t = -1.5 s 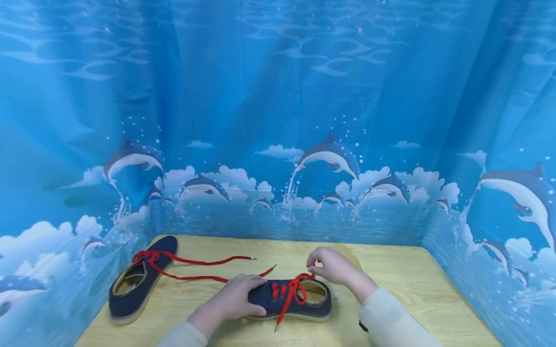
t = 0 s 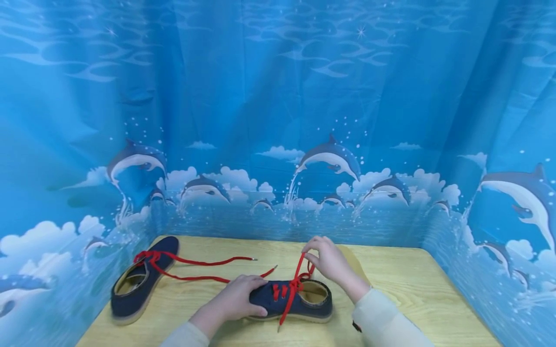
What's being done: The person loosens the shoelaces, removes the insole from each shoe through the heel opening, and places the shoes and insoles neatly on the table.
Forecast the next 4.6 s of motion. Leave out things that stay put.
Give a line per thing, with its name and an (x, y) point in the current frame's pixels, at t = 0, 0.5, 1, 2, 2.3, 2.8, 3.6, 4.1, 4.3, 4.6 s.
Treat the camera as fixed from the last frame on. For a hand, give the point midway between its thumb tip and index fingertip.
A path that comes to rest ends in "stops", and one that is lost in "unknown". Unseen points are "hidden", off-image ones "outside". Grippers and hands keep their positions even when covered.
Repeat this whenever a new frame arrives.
right hand: (302, 256) (313, 241) (320, 244) (316, 260) (311, 267) (304, 276) (295, 290) (289, 298) stops

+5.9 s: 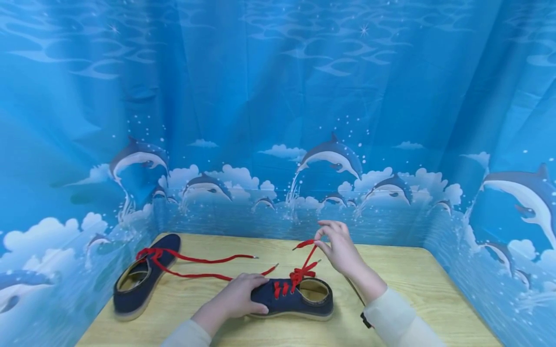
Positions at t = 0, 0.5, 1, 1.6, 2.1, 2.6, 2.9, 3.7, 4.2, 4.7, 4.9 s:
right hand: (315, 244) (327, 233) (336, 233) (324, 253) (323, 255) (317, 258) (314, 263) (302, 277) (302, 270) (311, 242) (314, 235)

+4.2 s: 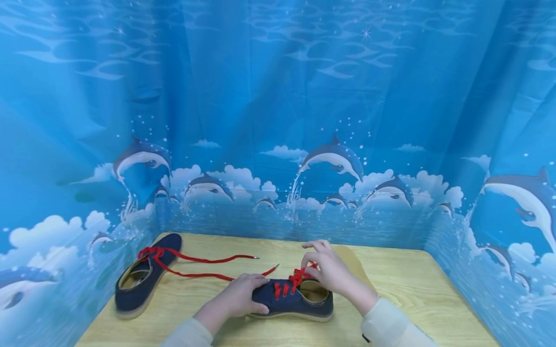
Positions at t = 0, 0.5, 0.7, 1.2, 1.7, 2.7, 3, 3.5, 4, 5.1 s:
red shoelace: (298, 277) (301, 274) (300, 273) (300, 273) (301, 273) (299, 276) (299, 276) (299, 276) (296, 279) (289, 287)
right hand: (303, 271) (312, 243) (314, 236) (323, 227) (326, 225) (316, 247) (311, 252) (305, 263) (298, 276) (291, 290)

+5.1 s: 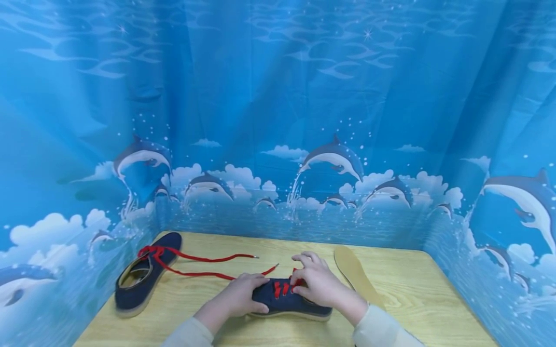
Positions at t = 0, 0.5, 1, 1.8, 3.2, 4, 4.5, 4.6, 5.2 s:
red shoelace: (289, 286) (288, 287) (288, 288) (288, 286) (283, 287) (285, 283) (296, 273) (296, 271) (300, 268)
right hand: (291, 290) (295, 289) (293, 287) (290, 288) (287, 284) (286, 290) (295, 255) (298, 246) (324, 200)

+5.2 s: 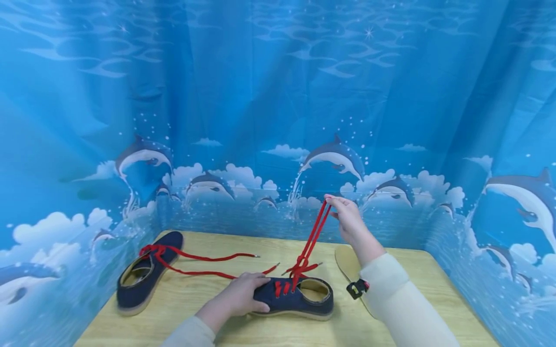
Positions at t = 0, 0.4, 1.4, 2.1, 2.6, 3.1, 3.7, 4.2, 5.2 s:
right hand: (325, 200) (329, 232) (322, 263) (317, 271) (332, 238) (320, 246) (323, 250) (320, 251) (316, 274)

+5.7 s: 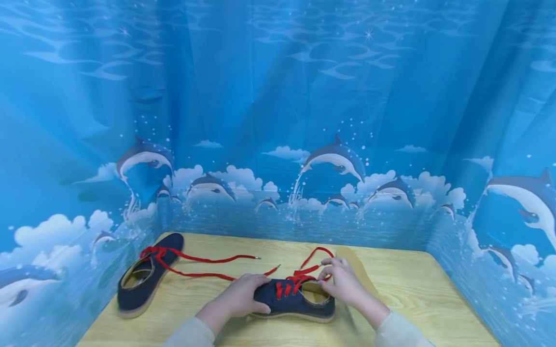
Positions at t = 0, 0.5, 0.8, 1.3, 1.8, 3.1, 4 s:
left hand: (272, 295) (272, 288) (273, 285) (270, 288) (271, 282) (277, 265) (278, 262)
right hand: (318, 285) (322, 293) (323, 299) (318, 293) (316, 298) (307, 305) (301, 297)

